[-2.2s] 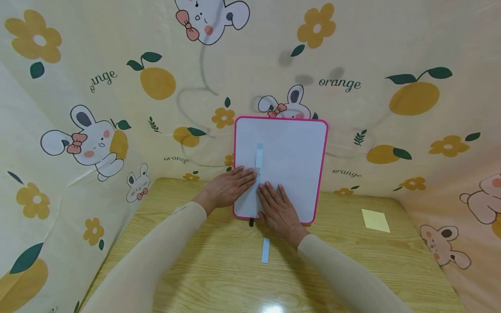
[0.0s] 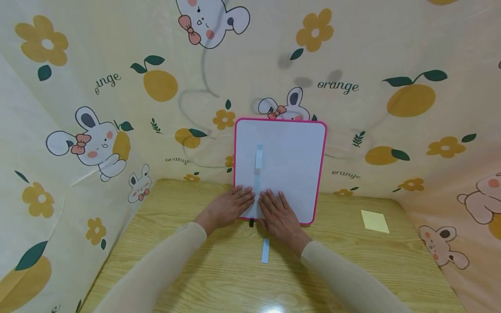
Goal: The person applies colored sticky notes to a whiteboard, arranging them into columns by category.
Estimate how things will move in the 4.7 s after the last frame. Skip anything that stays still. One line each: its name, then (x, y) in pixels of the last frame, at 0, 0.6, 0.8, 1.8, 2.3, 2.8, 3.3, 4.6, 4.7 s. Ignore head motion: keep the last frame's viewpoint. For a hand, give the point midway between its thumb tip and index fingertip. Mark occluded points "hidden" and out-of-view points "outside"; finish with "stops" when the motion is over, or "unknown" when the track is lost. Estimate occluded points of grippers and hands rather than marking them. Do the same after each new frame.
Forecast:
narrow light blue sticky note pad: (265, 251) (265, 251) (265, 251) (253, 244) (245, 246) stops
left hand: (253, 205) (253, 230) (257, 244) (260, 264) (250, 263) (251, 262) (253, 261) (305, 272) (307, 272)
right hand: (264, 210) (280, 224) (281, 235) (260, 246) (251, 247) (261, 239) (313, 229) (364, 228) (363, 228)

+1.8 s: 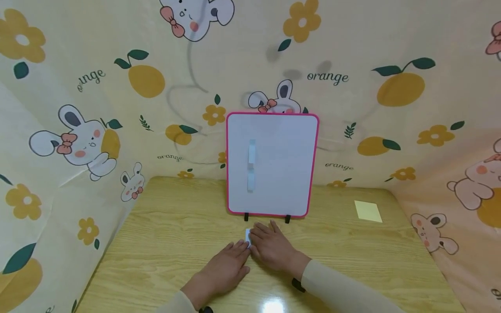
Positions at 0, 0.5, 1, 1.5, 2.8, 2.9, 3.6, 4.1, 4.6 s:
yellow square sticky note pad: (368, 211) (368, 211) (368, 211) (368, 211) (368, 209) (366, 210) (341, 221) (321, 232) (303, 237)
left hand: (255, 258) (245, 257) (245, 256) (247, 255) (299, 264) (301, 264) (310, 254) (309, 247) (299, 251)
right hand: (254, 241) (245, 242) (255, 234) (306, 222) (357, 219) (356, 220) (338, 234) (321, 250) (304, 255)

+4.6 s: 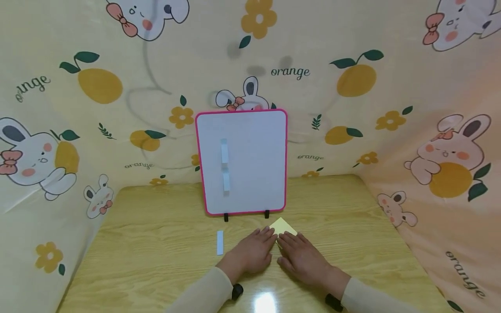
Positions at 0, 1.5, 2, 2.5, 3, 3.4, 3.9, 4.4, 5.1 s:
yellow square sticky note pad: (282, 230) (259, 245) stops
left hand: (279, 244) (258, 257) (258, 257) (254, 255) unknown
right hand: (284, 247) (271, 254) (270, 256) (270, 257) (271, 256) (272, 254) stops

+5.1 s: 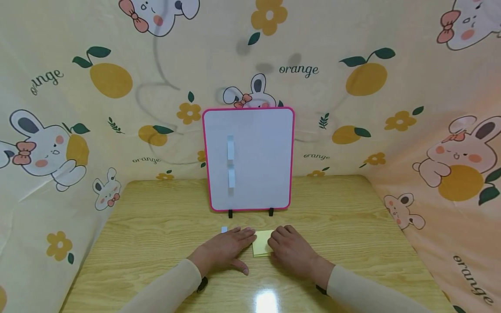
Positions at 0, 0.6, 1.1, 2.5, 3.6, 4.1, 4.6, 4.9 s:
single yellow sticky note: hidden (263, 239) (263, 239) (262, 236) (261, 228) (260, 224) (261, 220) (265, 204)
left hand: (257, 253) (258, 253) (257, 253) (262, 262) unknown
right hand: (277, 250) (278, 246) (278, 245) (278, 237) (276, 222) (275, 218) (276, 212) (280, 204)

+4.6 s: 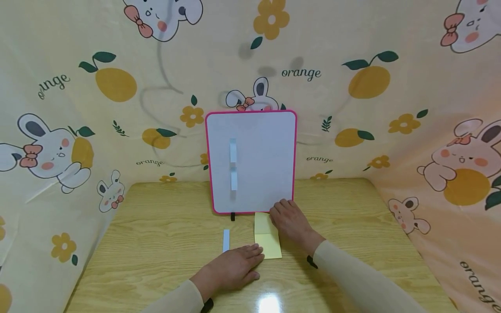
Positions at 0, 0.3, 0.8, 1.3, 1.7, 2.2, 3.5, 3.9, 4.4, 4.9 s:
single yellow sticky note: (263, 223) (268, 206) (273, 181) (266, 150) (264, 144) (264, 142) (264, 151) stops
right hand: (278, 215) (282, 207) (286, 183) (281, 153) (280, 147) (278, 146) (273, 157) (273, 156) unknown

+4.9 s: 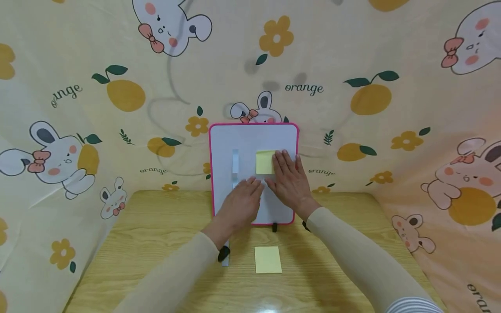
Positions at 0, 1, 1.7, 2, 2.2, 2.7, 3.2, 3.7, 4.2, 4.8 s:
left hand: (266, 194) (279, 170) (265, 169) (265, 168) unknown
right hand: (276, 169) (276, 171) (269, 167) (270, 166) (278, 165) (278, 174) (276, 170) (279, 170) (281, 182) (281, 186)

